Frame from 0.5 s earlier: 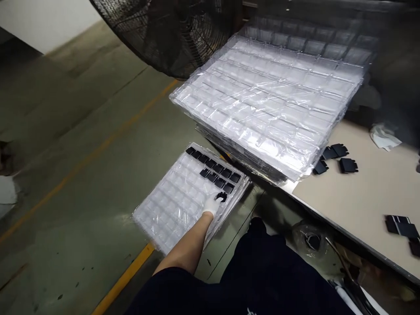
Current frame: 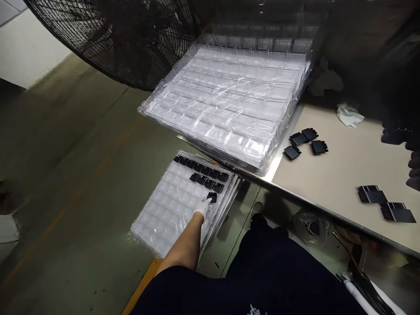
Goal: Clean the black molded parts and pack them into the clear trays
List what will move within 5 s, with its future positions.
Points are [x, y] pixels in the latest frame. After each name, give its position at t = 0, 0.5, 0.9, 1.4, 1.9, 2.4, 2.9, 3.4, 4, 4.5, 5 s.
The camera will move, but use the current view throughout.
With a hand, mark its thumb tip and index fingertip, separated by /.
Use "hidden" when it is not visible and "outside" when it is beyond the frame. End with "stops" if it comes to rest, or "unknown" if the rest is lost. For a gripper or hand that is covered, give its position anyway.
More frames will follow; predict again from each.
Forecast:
black molded part: [371, 194] [371, 194] [371, 194] [349, 219] [300, 215] [301, 216] [301, 224] [290, 215] [296, 222] [300, 220] [303, 225]
black air blow gun: hidden [361, 290] outside outside outside [415, 314] [419, 308] [408, 313] [406, 304] [398, 305] [405, 314]
left hand: [213, 195]/[212, 196] [228, 197]/[226, 194] [379, 206]/[356, 194] [361, 227]/[354, 220] [308, 216]/[304, 214] [309, 221]/[304, 216] [310, 229]/[307, 223] [298, 215]/[295, 210] [300, 216]/[302, 220] [305, 218]/[303, 214] [314, 225]/[310, 221]

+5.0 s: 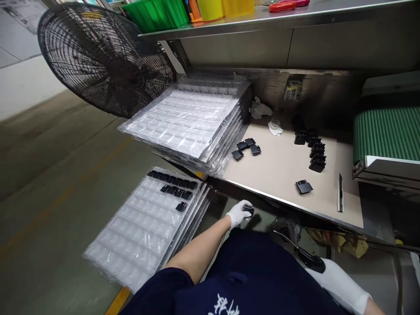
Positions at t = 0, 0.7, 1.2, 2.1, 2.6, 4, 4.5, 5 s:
black molded part: [248, 210] [250, 212] [235, 205] [189, 191] [195, 189] [257, 228] [237, 181] [233, 158]
black air blow gun: [311, 260] [314, 255] [309, 245] [278, 227] [282, 232] [357, 245] hidden hidden
left hand: [254, 208]/[253, 206] [250, 205]/[252, 202] [236, 198]/[236, 200] [189, 186]/[187, 192] [197, 183]/[197, 188] [261, 228]/[263, 217] [236, 187]/[240, 184] [231, 162]/[234, 160]
right hand: [305, 266]/[305, 269] [298, 259]/[297, 255] [293, 247]/[290, 240] [261, 233]/[263, 228] [267, 235]/[267, 230] [351, 233]/[350, 233] [284, 171]/[279, 178] [267, 114]/[270, 120]

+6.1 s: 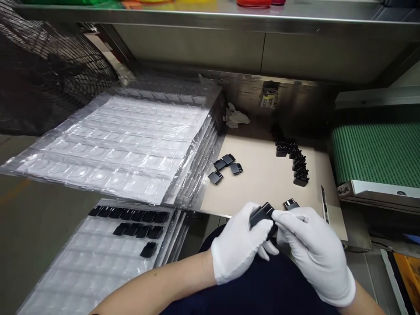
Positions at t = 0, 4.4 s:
black molded part: [262, 218] [139, 249]
black molded part: [291, 205] [255, 233]
white wiping cloth: [281, 234] [261, 175]
left hand: [277, 215]/[268, 219] [259, 229]/[257, 230]
right hand: [286, 229]/[274, 216] [332, 312]/[330, 306]

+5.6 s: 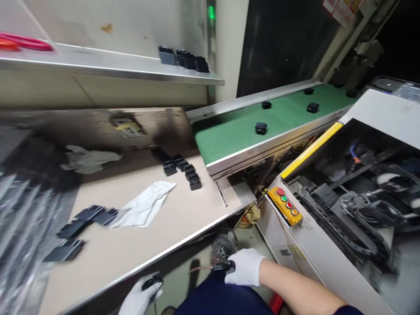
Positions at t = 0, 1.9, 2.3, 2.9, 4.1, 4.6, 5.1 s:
black molded part: [152, 281] [140, 286] [59, 297] outside [101, 278] [97, 285] [85, 292]
black air blow gun: [223, 267] [248, 218] hidden hidden hidden hidden hidden
white wiping cloth: [144, 206] [144, 206] [144, 206] [132, 207] [136, 266] [134, 269] [122, 273]
left hand: [158, 285]/[159, 276] [152, 281]/[150, 282] [73, 284]/[91, 276] outside [113, 272]/[117, 271] [108, 283]/[111, 279] [92, 291]/[103, 283]
right hand: [226, 277]/[231, 271] [238, 221]/[237, 218] [196, 240]/[204, 243] [129, 192]/[136, 196] [117, 262]/[97, 269] [117, 264]/[98, 270] [94, 265]/[79, 272]

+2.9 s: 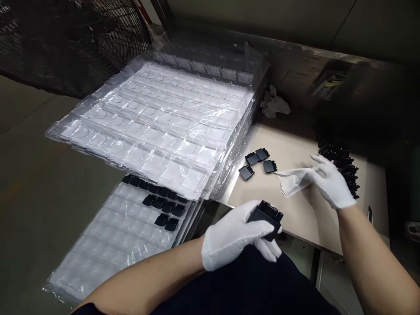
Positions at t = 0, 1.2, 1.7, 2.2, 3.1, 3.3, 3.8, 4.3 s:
black molded part: [266, 219] [326, 290] [318, 288] [313, 287] [309, 299] [305, 297] [300, 283] [270, 245]
white wiping cloth: [293, 180] [331, 288] [323, 283] [326, 287] [310, 282] [311, 269] [313, 245] hidden
left hand: [279, 226]/[275, 224] [346, 308]/[337, 298] [332, 305]/[332, 300] [328, 306]/[325, 295] outside/[322, 311] outside/[321, 311] [313, 302]/[307, 295] [263, 227]/[282, 242]
right hand: [309, 171]/[310, 179] [350, 299]/[343, 297] [342, 293]/[337, 290] [339, 285]/[336, 287] [326, 299]/[318, 297] [324, 299]/[315, 297] [323, 240]/[318, 240] unknown

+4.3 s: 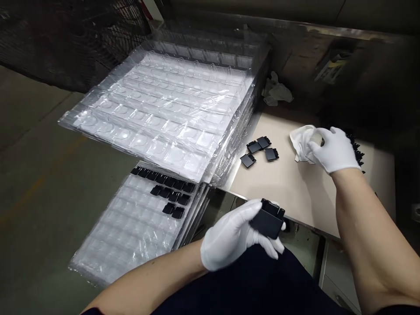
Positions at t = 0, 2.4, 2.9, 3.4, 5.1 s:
black molded part: [268, 219] [165, 205] hidden hidden [195, 263]
left hand: [261, 202]/[279, 217] [161, 204]/[154, 199] unknown

